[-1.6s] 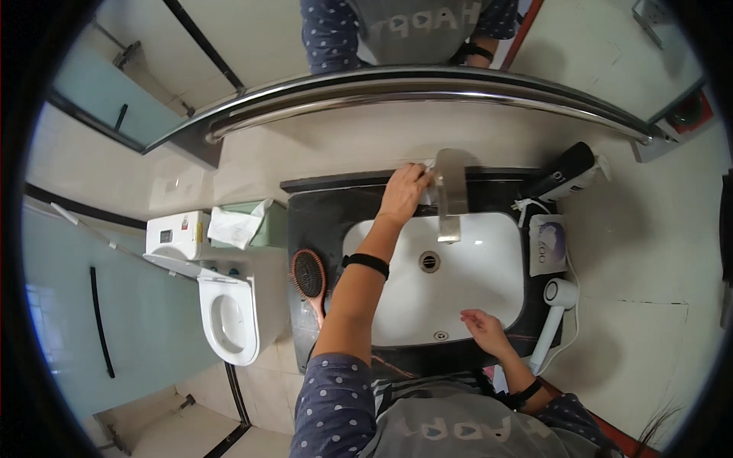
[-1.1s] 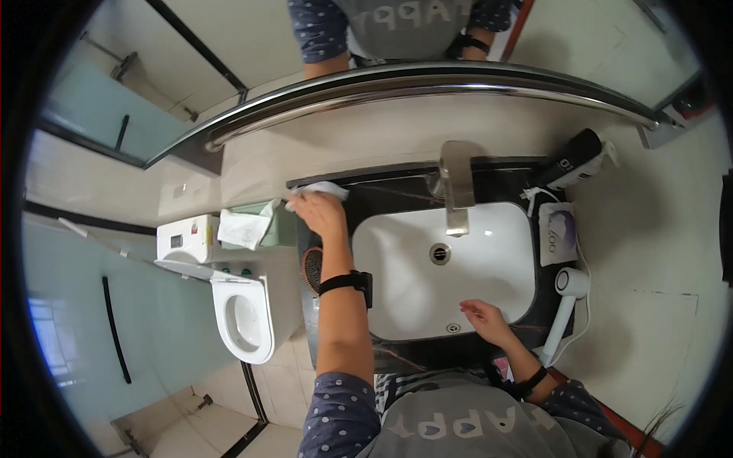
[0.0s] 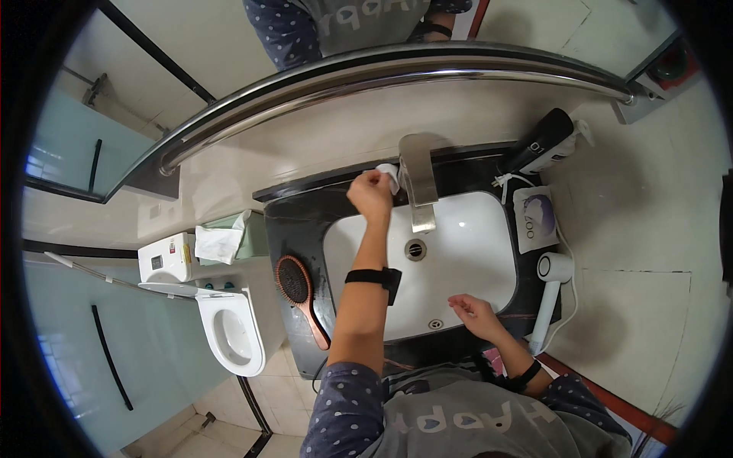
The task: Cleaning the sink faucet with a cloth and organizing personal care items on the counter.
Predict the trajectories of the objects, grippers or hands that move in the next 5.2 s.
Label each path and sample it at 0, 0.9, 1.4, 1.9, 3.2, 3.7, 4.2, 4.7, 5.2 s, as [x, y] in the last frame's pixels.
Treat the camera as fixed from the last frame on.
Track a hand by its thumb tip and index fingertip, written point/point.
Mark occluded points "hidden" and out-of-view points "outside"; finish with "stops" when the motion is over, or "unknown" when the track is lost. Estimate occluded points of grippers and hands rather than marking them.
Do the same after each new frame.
white cleaning wipe: [388, 176] [298, 207] [405, 253] [468, 147] [423, 167] [442, 166] [472, 173] [478, 162] [434, 216]
left hand: [378, 176]/[373, 177] [308, 215]/[295, 205] [396, 256]/[397, 250] [389, 224]/[386, 215] [400, 225]/[393, 213] [409, 222]/[400, 211] [404, 222]/[399, 211] [405, 223]/[399, 214] [403, 244]/[396, 236]
right hand: [454, 307]/[450, 301] [450, 303]/[445, 296] [435, 281]/[433, 266] [467, 161]/[473, 147] [412, 186]/[406, 173] [430, 183]/[428, 171] [454, 198]/[459, 177] [451, 175]/[474, 160] [443, 224]/[439, 219]

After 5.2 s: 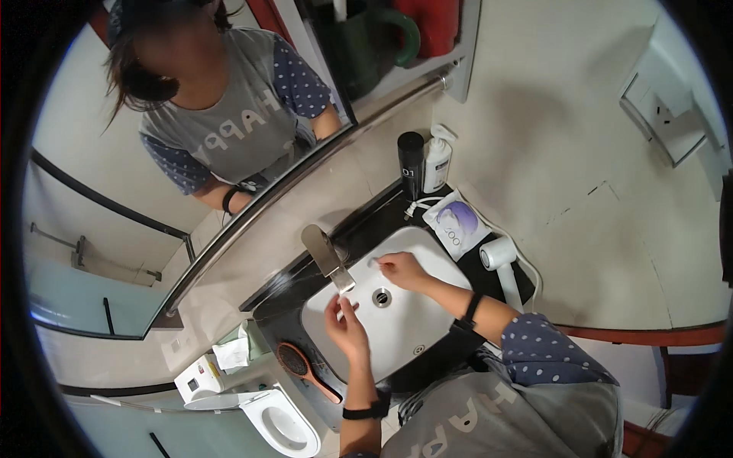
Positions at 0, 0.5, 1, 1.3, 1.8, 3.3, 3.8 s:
white cleaning wipe: [374, 264] [472, 246] [487, 223] [415, 225] [401, 313] [400, 324] [389, 352]
tall black bottle: [410, 165] [410, 165] [399, 181] [405, 251] [393, 330] [338, 347] [341, 332]
left hand: [348, 300]/[343, 296] [421, 174]/[386, 159] [423, 185]/[398, 170] [436, 251]/[395, 225] [429, 330]/[407, 311] [350, 341]/[338, 314] [382, 347]/[330, 315]
right hand: [384, 268]/[381, 265] [493, 243]/[481, 232] [494, 236]/[487, 220] [431, 246]/[422, 219] [426, 339]/[411, 329] [391, 375]/[383, 343] [408, 304]/[380, 316]

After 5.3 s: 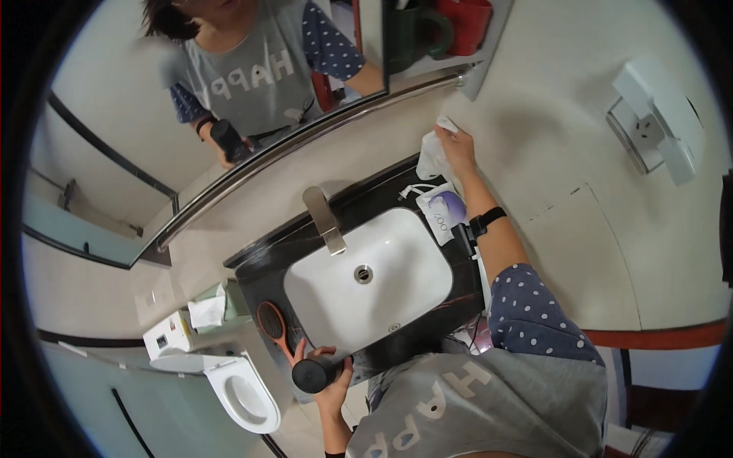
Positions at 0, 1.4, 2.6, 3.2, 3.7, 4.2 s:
white cleaning wipe: [431, 158] [379, 292] [392, 324] [369, 349] [389, 298] [329, 326]
tall black bottle: [317, 373] [333, 372] [231, 266] [222, 285] stops
white pump bottle: [441, 147] [342, 306] [395, 297] [346, 320] [341, 344] [348, 364]
left hand: [348, 361]/[311, 343] [364, 371]/[358, 332] [254, 263]/[242, 257] [317, 336]/[288, 307] [357, 352]/[308, 315] [362, 353]/[336, 325]
right hand: [433, 130]/[439, 127] [379, 310]/[367, 270] [385, 322]/[387, 289] [347, 346]/[341, 307] [378, 289]/[371, 279] [343, 343]/[326, 324]

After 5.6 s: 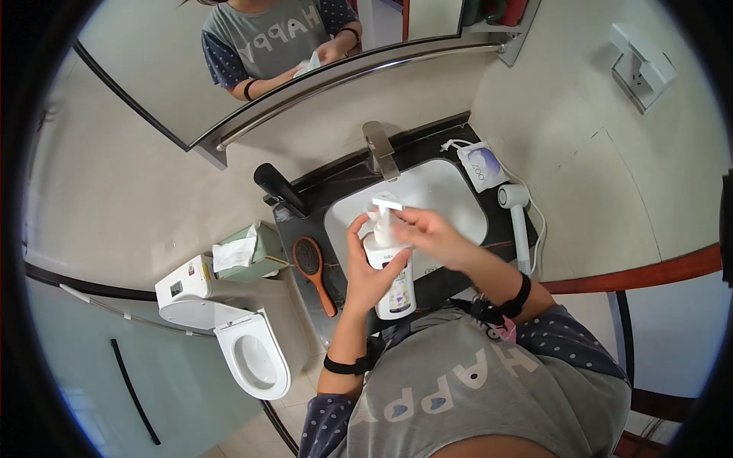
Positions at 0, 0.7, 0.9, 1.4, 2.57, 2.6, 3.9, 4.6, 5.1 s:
white cleaning wipe: [387, 231] [405, 229] [407, 204] [382, 216] [404, 208] [406, 204] [407, 250] [401, 190] [373, 209]
white pump bottle: [391, 275] [386, 274] [389, 274] [372, 262] [370, 218] [373, 215] [355, 216] [399, 230] [380, 232]
left hand: [406, 255]/[369, 215] [403, 261]/[348, 205] [406, 265]/[354, 203] [384, 238]/[320, 205] [338, 191]/[320, 187] [343, 189]/[323, 184] [343, 206]/[330, 195] [390, 221]/[370, 196] [363, 222]/[346, 199]
right hand: [399, 219]/[385, 204] [399, 232]/[380, 223] [406, 199]/[390, 187] [380, 228]/[371, 217] [400, 228]/[389, 210] [408, 213]/[388, 207] [421, 248]/[411, 223] [389, 196]/[393, 183] [393, 234]/[384, 216]

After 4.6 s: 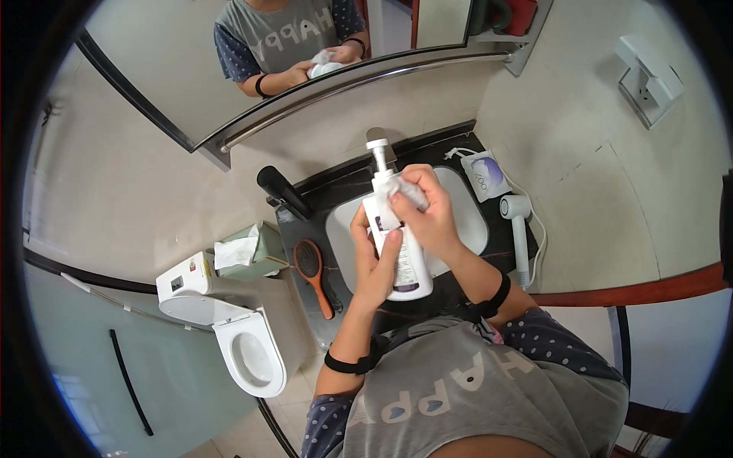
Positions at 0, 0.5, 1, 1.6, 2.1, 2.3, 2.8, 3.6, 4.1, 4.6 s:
white cleaning wipe: [402, 199] [373, 216] [398, 245] [384, 218] [430, 251] [447, 224] [427, 191] [405, 240] [434, 236] [459, 258]
white pump bottle: [399, 238] [380, 239] [385, 219] [392, 232] [357, 218] [368, 202] [378, 202] [372, 205] [337, 226] [329, 183]
left hand: [390, 229]/[371, 203] [363, 229]/[347, 205] [368, 209]/[357, 189] [385, 217]/[354, 188] [328, 198]/[329, 189] [343, 185]/[348, 183] [381, 189]/[367, 176] [378, 193]/[366, 176] [354, 220]/[307, 212] [351, 177]/[318, 180]
right hand: [389, 205]/[394, 192] [392, 241]/[384, 224] [412, 226]/[412, 188] [386, 214]/[371, 184] [437, 265]/[417, 245] [467, 232]/[442, 200] [441, 194]/[410, 188] [417, 196]/[393, 195] [435, 214]/[408, 225] [457, 240]/[447, 248]

